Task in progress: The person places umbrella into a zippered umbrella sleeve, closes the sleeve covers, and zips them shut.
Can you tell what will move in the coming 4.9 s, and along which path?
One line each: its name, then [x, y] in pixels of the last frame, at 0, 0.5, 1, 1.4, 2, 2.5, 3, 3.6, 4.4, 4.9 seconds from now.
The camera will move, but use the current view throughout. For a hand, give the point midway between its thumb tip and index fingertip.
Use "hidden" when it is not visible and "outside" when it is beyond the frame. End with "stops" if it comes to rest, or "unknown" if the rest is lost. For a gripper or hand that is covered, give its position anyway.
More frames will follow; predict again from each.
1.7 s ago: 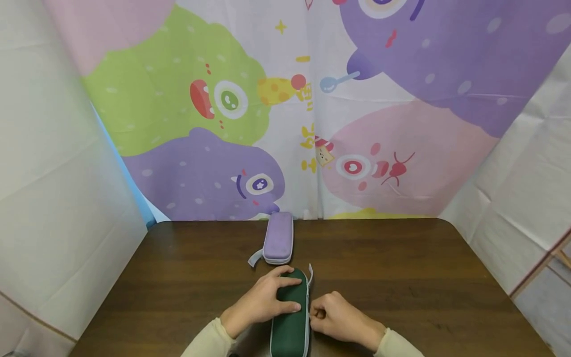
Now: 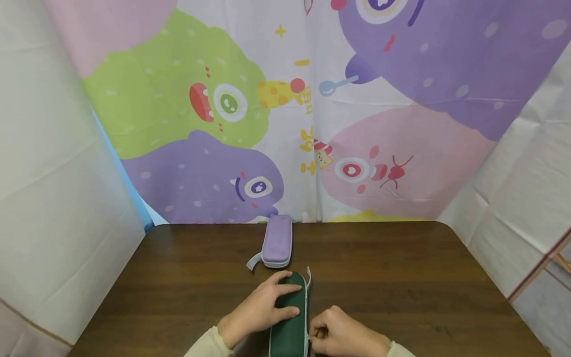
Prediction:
dark green zippered umbrella case: [289, 320] [295, 324] [290, 332] [285, 325] [284, 322] stops
left hand: [298, 292] [297, 303] [286, 317] [293, 311] stops
right hand: [313, 333] [316, 330] [306, 316] [299, 299] [300, 296] [299, 296] [305, 296] [310, 298] [317, 301] [321, 303]

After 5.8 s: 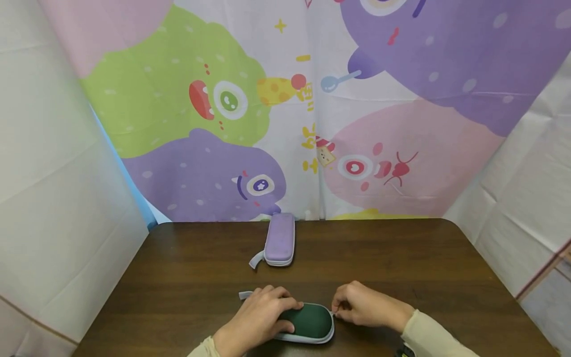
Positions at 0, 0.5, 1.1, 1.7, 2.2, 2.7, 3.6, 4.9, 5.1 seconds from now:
dark green zippered umbrella case: [287, 319] [288, 320] [287, 319] [287, 318] [298, 318] [300, 319] [295, 320] [293, 321] [290, 320]
left hand: [297, 312] [297, 312] [296, 309] [292, 307] [297, 310] [306, 315] [312, 313] [312, 307] [308, 305]
right hand: [330, 308] [332, 313] [330, 316] [320, 289] [312, 272] [305, 270] [301, 271] [310, 274] [312, 275]

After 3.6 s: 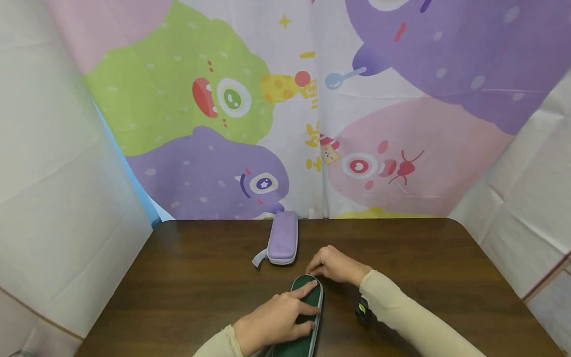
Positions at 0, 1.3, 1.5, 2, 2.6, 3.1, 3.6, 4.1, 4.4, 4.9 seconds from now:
dark green zippered umbrella case: [298, 319] [296, 320] [293, 319] [289, 317] [286, 315] [286, 314] [286, 314] [296, 317] [304, 317] [307, 316]
left hand: [315, 312] [315, 306] [311, 304] stops
right hand: [305, 270] [313, 273] [315, 274] [320, 277] [326, 283] [330, 291] [327, 305] [325, 293] [322, 283] [315, 275]

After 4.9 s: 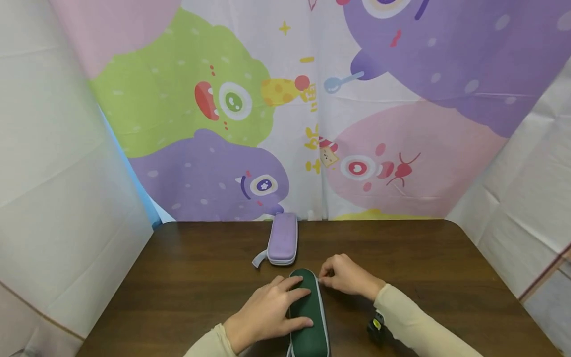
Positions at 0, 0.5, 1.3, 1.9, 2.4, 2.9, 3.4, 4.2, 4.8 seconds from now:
left hand: [309, 300] [313, 315] stops
right hand: [315, 275] [315, 278] [316, 277] [320, 280] [321, 284] [322, 290] [324, 296] [325, 304] [327, 310]

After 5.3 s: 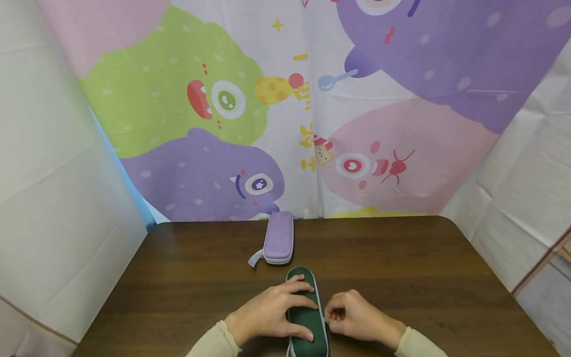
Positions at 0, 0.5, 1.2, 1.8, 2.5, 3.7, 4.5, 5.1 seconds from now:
right hand: [324, 315] [326, 323] [326, 332] [328, 331] [328, 297] [321, 284] [331, 288] [333, 290]

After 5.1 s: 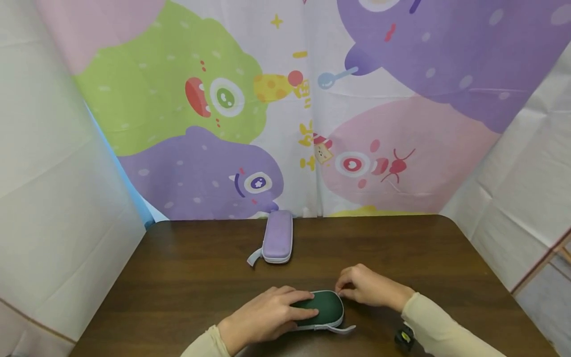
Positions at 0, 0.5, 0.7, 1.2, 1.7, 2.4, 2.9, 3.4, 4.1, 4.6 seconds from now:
right hand: [332, 289] [336, 293] [338, 296] [341, 303] [345, 306] [343, 312] [340, 314] [340, 315] [336, 319] [333, 321]

